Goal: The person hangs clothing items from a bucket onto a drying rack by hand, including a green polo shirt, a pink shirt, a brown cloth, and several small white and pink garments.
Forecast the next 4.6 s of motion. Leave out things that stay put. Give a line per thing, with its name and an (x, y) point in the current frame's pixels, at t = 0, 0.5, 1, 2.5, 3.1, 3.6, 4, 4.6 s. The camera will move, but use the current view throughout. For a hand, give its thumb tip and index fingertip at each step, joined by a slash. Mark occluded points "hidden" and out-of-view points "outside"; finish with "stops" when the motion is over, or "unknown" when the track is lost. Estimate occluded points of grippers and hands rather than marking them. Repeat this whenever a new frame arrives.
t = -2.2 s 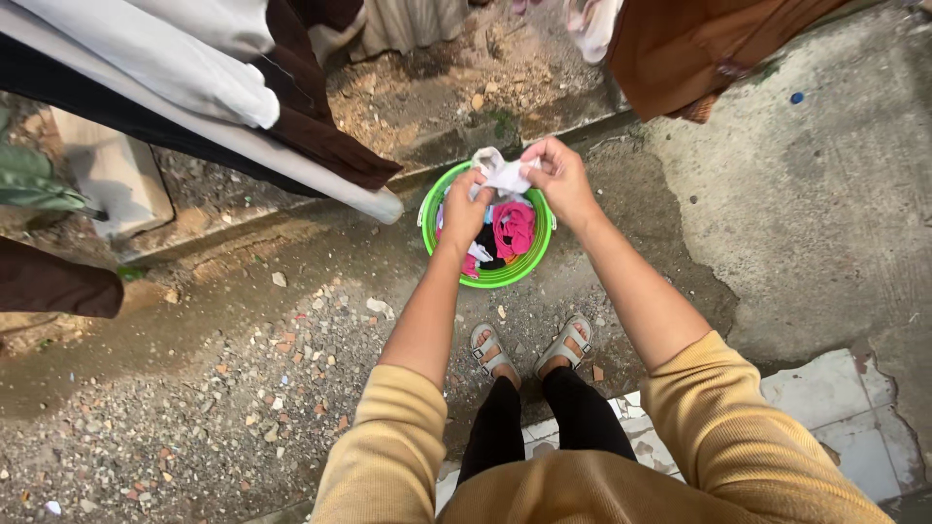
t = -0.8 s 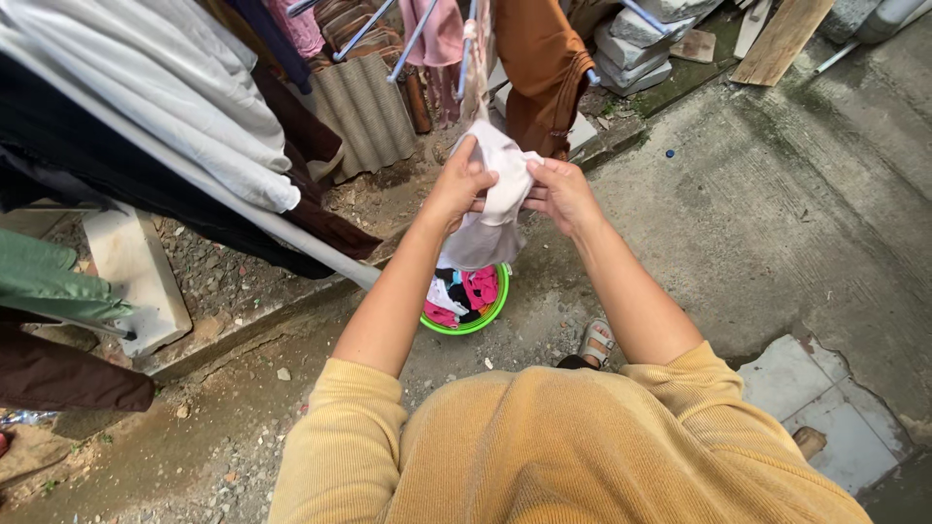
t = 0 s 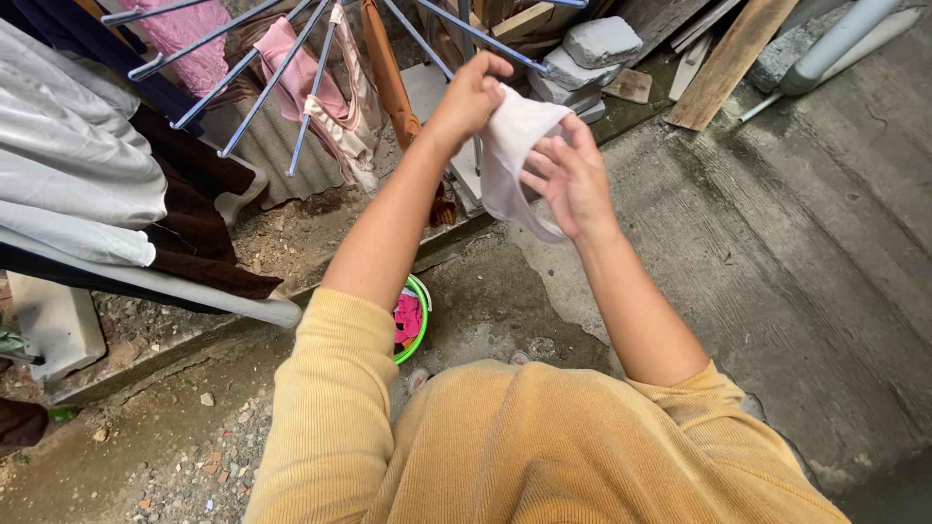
small white underwear: (517, 157) (461, 80) (445, 160) stops
magenta underwear: (355, 359) (355, 359) (355, 359) (355, 359) (370, 363) (374, 363) (373, 315) (301, 310)
left hand: (500, 94)/(508, 75) (444, 8)/outside (407, 100)/(386, 55) (376, 377)/(371, 364) (383, 371)/(378, 367) (381, 375)/(374, 366) (354, 335)/(359, 318) (251, 304)/(246, 302)
right hand: (554, 138)/(554, 109) (483, 67)/(495, 61) (428, 132)/(424, 89) (407, 358)/(397, 334) (409, 348)/(399, 329) (409, 343)/(398, 326) (398, 328)/(392, 308) (331, 268)/(332, 248)

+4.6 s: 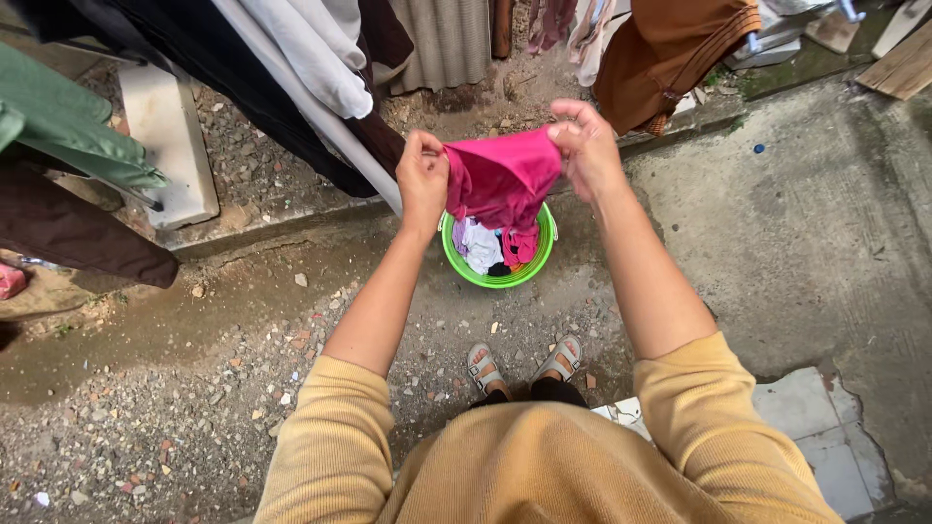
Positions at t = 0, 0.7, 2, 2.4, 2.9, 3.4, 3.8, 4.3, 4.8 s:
magenta underwear: (499, 175) (522, 155) (907, 93) outside (724, 66) stops
left hand: (444, 156)/(441, 151) (497, 151)/(494, 137) outside outside outside (584, 109)/(596, 61) (507, 244)/(500, 220) (511, 250)/(502, 232) (497, 259)/(494, 248)
right hand: (548, 133)/(551, 111) (600, 85)/(637, 30) outside outside outside (615, 90)/(614, 32) (553, 247)/(546, 219) (538, 258)/(535, 245) (527, 237)/(514, 226)

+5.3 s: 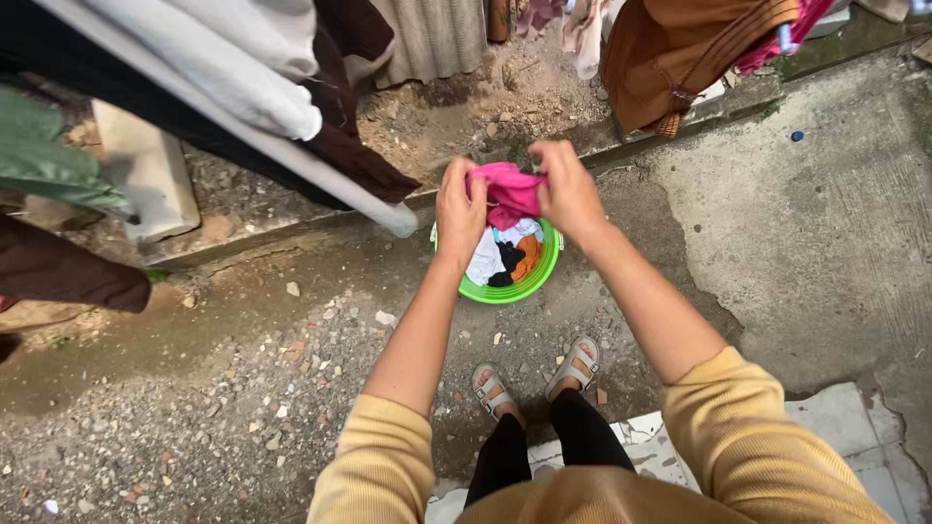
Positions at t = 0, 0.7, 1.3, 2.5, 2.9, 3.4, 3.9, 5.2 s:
bright pink underwear with light trim: (508, 192) (505, 213) (428, 194) outside outside (513, 9) stops
left hand: (479, 173)/(473, 172) (467, 204)/(486, 159) (365, 118)/(355, 88) outside outside outside (493, 25)/outside (489, 268)/(486, 258)
right hand: (543, 183)/(530, 155) (576, 147)/(583, 87) (480, 259)/(477, 263) outside outside outside outside (513, 265)/(515, 246)

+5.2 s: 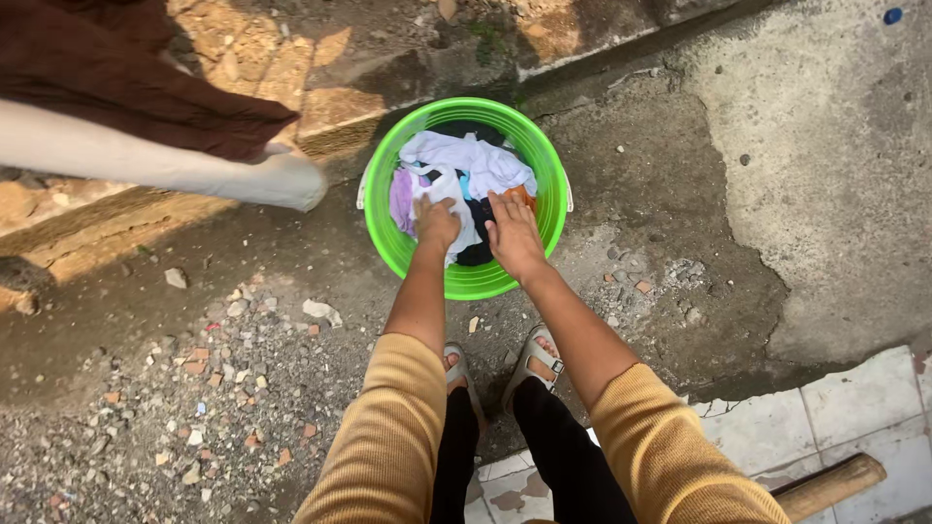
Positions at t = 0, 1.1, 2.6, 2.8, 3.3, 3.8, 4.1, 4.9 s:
small white tank top: (449, 208) (438, 265) (609, 485) (890, 423) outside hidden hidden hidden
left hand: (456, 216)/(452, 199) (367, 162)/(350, 161) (476, 130)/outside (699, 65)/outside unknown
right hand: (490, 223)/(493, 192) (536, 238)/(588, 146) outside outside unknown

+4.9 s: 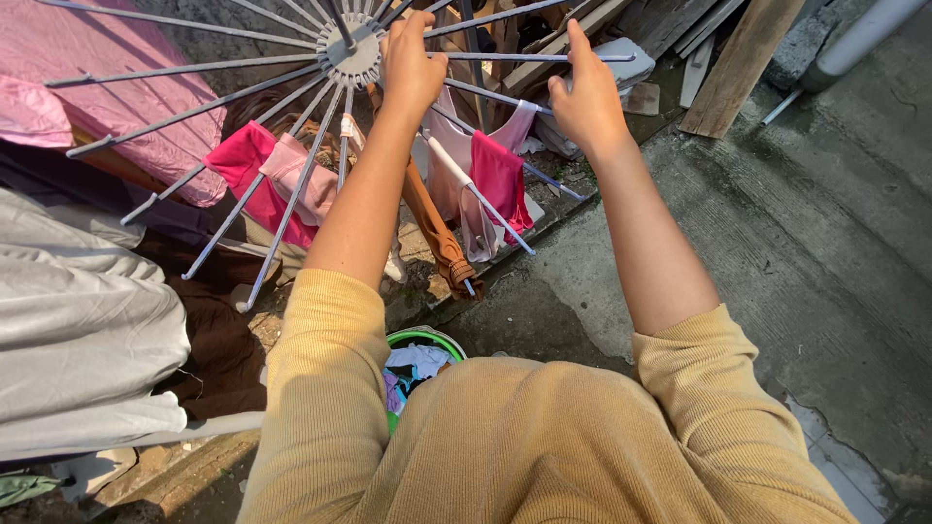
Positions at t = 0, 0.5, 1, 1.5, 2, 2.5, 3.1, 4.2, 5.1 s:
lavender-white tank top: (418, 358) (418, 358) (418, 358) (418, 358) (418, 358) (419, 353) (401, 367) (313, 421) (474, 338)
left hand: (440, 58)/(430, 21) (490, 174)/(473, 121) (452, 301)/(443, 272) (380, 407)/(377, 388) (412, 389)/(403, 367) (410, 380)/(406, 363) (384, 352)/(382, 350) (204, 422)/(191, 417) (432, 305)/(417, 271)
right hand: (555, 83)/(577, 22) (523, 179)/(524, 125) (484, 287)/(463, 248) (444, 384)/(425, 357) (454, 383)/(449, 370) (448, 366)/(446, 352) (388, 353)/(363, 320) (362, 373)/(359, 360) (514, 294)/(530, 248)

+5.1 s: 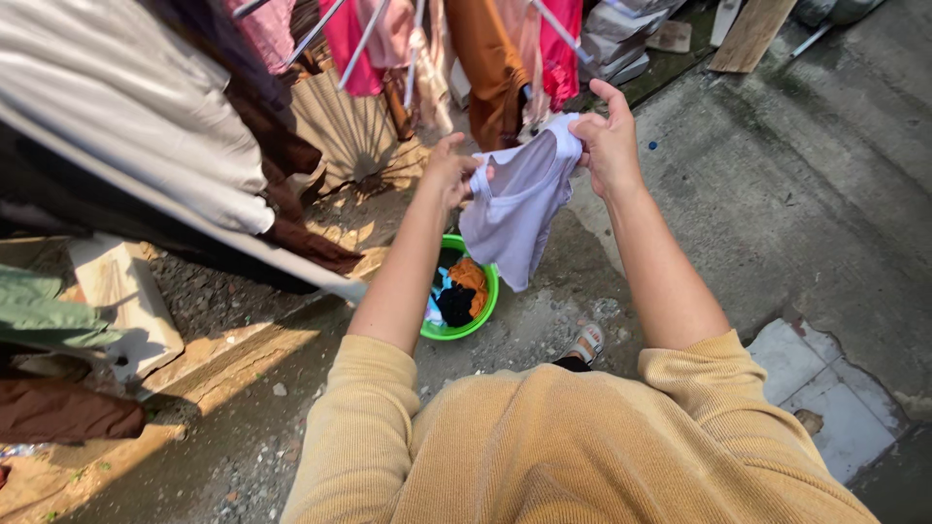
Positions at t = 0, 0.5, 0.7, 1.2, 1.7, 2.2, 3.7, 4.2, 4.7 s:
lavender-white tank top: (518, 201) (709, 83) (748, 34) outside outside outside hidden hidden hidden
left hand: (478, 163)/(462, 134) (659, 21)/outside outside outside outside outside (421, 224)/(404, 195) (422, 298)/(420, 286) (426, 298)/(424, 295)
right hand: (574, 128)/(592, 83) (801, 27)/outside outside outside outside outside (445, 203)/(436, 174) (448, 270)/(446, 254) (459, 270)/(457, 257)

